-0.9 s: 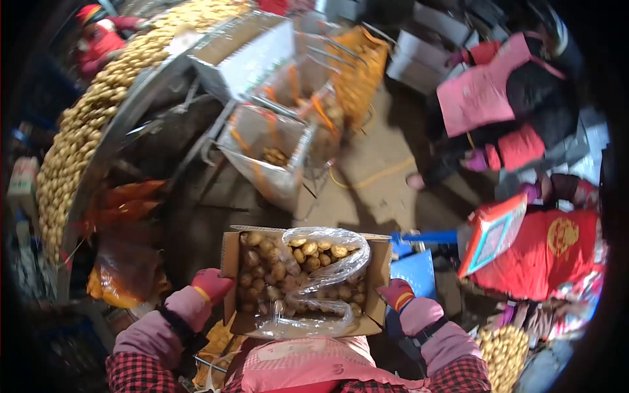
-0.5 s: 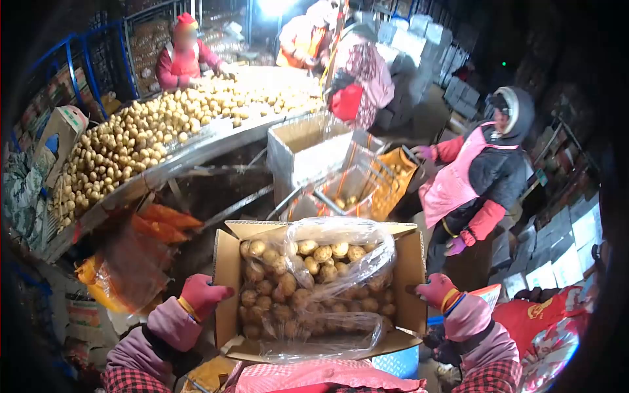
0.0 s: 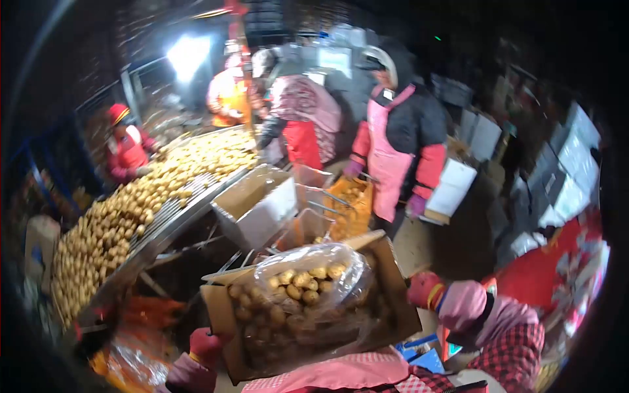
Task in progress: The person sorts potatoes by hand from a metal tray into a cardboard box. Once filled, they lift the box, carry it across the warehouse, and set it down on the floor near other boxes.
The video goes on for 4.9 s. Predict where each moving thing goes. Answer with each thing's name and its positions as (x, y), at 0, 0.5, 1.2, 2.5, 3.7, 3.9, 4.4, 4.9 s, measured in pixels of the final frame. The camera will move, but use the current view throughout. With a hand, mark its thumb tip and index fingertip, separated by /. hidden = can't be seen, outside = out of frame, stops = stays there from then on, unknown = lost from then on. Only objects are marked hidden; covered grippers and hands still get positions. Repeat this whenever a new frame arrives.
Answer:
open cardboard box of potatoes with plastic liner: (310, 307) (378, 255) (425, 212) (488, 177) (489, 182) (491, 183) (494, 188) (495, 188)
left hand: (231, 339)/(231, 337) (301, 268)/(299, 267) (379, 194)/(374, 199) (470, 166)/(463, 169) (480, 183)/(475, 189) (481, 180)/(475, 187) (482, 186)/(478, 192) (491, 180)/(484, 188)
right hand: (407, 296)/(411, 292) (440, 264)/(447, 266) (471, 241)/(481, 256) (518, 199)/(521, 203) (516, 191)/(518, 192) (521, 196)/(523, 198) stops

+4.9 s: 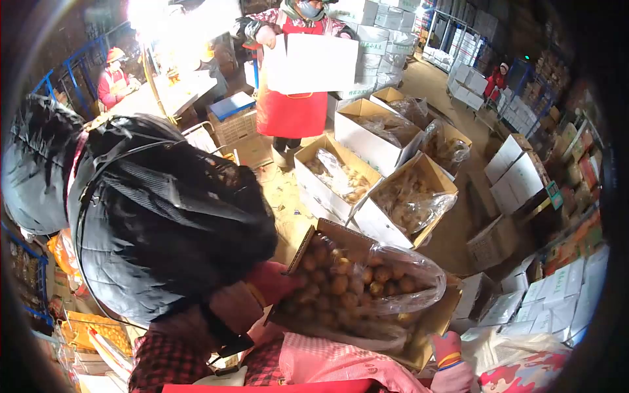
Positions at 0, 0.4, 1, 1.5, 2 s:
open cardboard box of potatoes with plastic liner: (364, 290) (358, 285) (289, 198) (293, 142) (336, 128)
left hand: (305, 280)/(292, 279) (295, 268)/(280, 268) (231, 181)/(224, 185) (242, 138)/(236, 141) (302, 103)/(297, 105)
right hand: (428, 336)/(440, 341) (417, 333)/(426, 339) (355, 248)/(372, 265) (351, 169)/(365, 177) (376, 170)/(383, 182)

